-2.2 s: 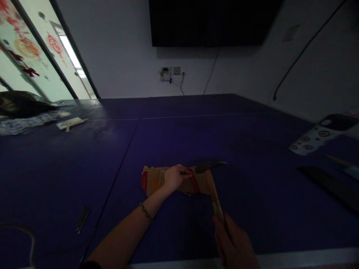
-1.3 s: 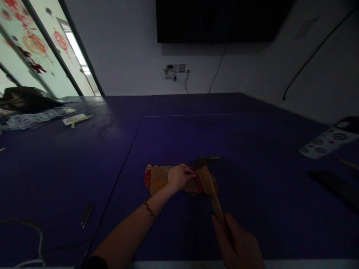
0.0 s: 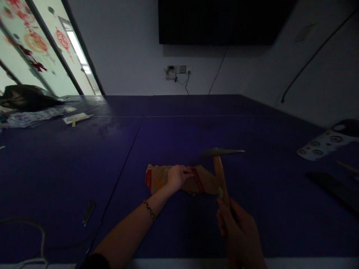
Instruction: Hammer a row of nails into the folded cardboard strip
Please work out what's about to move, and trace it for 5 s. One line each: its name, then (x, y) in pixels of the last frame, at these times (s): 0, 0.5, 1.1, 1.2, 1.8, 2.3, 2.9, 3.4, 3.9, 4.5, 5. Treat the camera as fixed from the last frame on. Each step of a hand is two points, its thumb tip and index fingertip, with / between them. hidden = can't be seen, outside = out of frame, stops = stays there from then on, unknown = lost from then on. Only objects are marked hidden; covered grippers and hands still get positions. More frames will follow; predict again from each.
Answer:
wooden-handled hammer: (222, 187) (216, 190) (206, 191) (207, 191) (221, 189) (216, 196) (217, 196) (217, 196) (217, 196) (218, 196) (209, 194)
left hand: (193, 175)/(192, 175) (193, 177)/(192, 171) (191, 173)/(190, 174) (191, 173)/(190, 174) (192, 177)/(191, 172) (192, 178)/(190, 164) (187, 176)/(187, 158) (181, 189)/(181, 168) (178, 189)/(180, 175) (181, 185)/(182, 174) (195, 175)/(193, 172)
right hand: (217, 203)/(215, 212) (214, 207)/(215, 218) (206, 212)/(206, 222) (206, 212)/(206, 222) (215, 202)/(214, 212) (213, 198)/(211, 208) (214, 201)/(210, 210) (214, 200)/(211, 207) (214, 200)/(210, 206) (215, 199)/(212, 205) (207, 200)/(206, 212)

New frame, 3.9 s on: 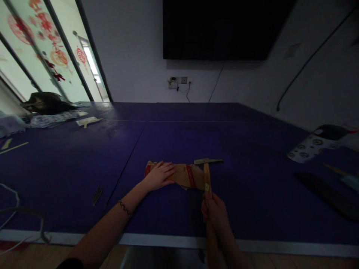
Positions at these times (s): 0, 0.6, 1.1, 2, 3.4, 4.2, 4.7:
wooden-handled hammer: (208, 188) (209, 188) (202, 187) (202, 188) (205, 191) (200, 190) (201, 191)
thin metal nail: hidden hidden (189, 170) (173, 158) (185, 173) (185, 173) (183, 167)
left hand: (174, 183)/(177, 171) (177, 178)/(178, 169) (191, 172)/(190, 170) (172, 156)/(170, 156) (186, 173)/(187, 174) (185, 174)/(185, 175) (183, 167)/(183, 166)
right hand: (205, 191)/(203, 198) (206, 189)/(204, 197) (199, 191)/(198, 203) (198, 192)/(198, 206) (201, 204)/(201, 219) (197, 206)/(200, 219) (198, 207)/(200, 220)

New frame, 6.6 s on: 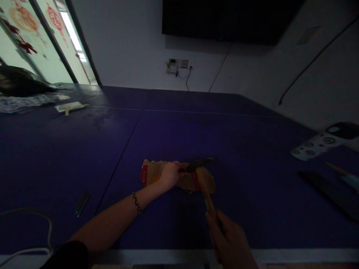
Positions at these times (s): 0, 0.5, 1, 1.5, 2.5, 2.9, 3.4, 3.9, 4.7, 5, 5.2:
wooden-handled hammer: (206, 194) (206, 194) (207, 194) (223, 197) (206, 195) (208, 195) (208, 195) (204, 193) (199, 192) (207, 192) (220, 188)
left hand: (187, 173)/(184, 172) (183, 169)/(188, 166) (184, 172)/(186, 173) (185, 174)/(184, 177) (185, 173)/(183, 175) (185, 172)/(183, 175) (184, 173)/(183, 176) (184, 173)/(183, 175) (184, 174)/(184, 173) (185, 174)/(186, 172) (187, 175)/(188, 170)
right hand: (205, 214)/(207, 229) (206, 214)/(208, 230) (204, 212)/(207, 230) (220, 209)/(218, 225) (203, 214)/(206, 231) (205, 216)/(206, 231) (205, 214)/(207, 231) (201, 213)/(201, 225) (198, 212)/(197, 222) (204, 211)/(201, 215) (216, 199)/(210, 205)

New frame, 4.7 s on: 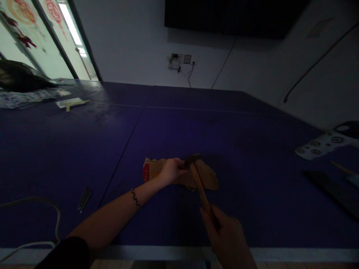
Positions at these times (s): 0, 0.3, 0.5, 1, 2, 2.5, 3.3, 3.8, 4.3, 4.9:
wooden-handled hammer: (201, 190) (210, 190) (224, 186) (216, 188) stops
left hand: (186, 171)/(187, 171) (187, 172)/(188, 170) (190, 173)/(190, 168) (190, 172)/(190, 171) (182, 176)/(189, 158) (165, 184)/(172, 164) (75, 208)/(82, 205) (83, 207)/(83, 211) (81, 207)/(85, 210) (83, 206)/(86, 211)
right hand: (201, 210)/(200, 219) (207, 210)/(204, 213) (219, 198)/(213, 203) (214, 194)/(210, 200) (213, 193)/(208, 200) (214, 193)/(208, 199) (212, 193)/(208, 198) stops

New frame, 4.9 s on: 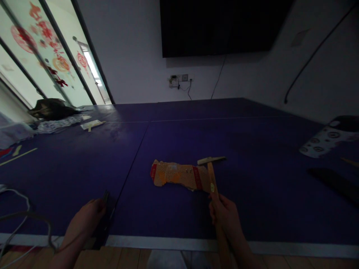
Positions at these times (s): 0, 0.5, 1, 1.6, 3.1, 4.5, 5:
thin metal nail: hidden (105, 198) (115, 197) (176, 167) (185, 172) stops
left hand: (103, 208)/(105, 213) (106, 204)/(108, 208) (116, 198)/(116, 201) (178, 170)/(178, 171) (187, 173)/(186, 175) (184, 175)/(185, 175) (187, 174)/(187, 174)
right hand: (209, 191)/(209, 199) (207, 193)/(206, 202) (208, 193)/(208, 204) (206, 194)/(207, 207) (205, 195)/(207, 209) stops

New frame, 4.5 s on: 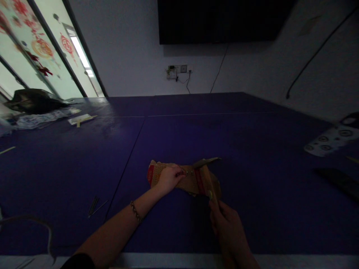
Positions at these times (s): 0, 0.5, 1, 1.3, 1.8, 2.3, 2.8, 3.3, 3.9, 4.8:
wooden-handled hammer: (211, 193) (211, 193) (213, 193) (218, 196) (203, 195) (197, 195) (199, 194) (196, 194) (198, 195) (219, 195)
right hand: (208, 201)/(211, 216) (207, 201)/(210, 216) (209, 200)/(211, 214) (214, 208)/(215, 226) (200, 217)/(199, 225) (197, 217)/(196, 227) (197, 214)/(195, 220) (195, 216)/(195, 220) (195, 217)/(194, 218) (217, 203)/(212, 208)

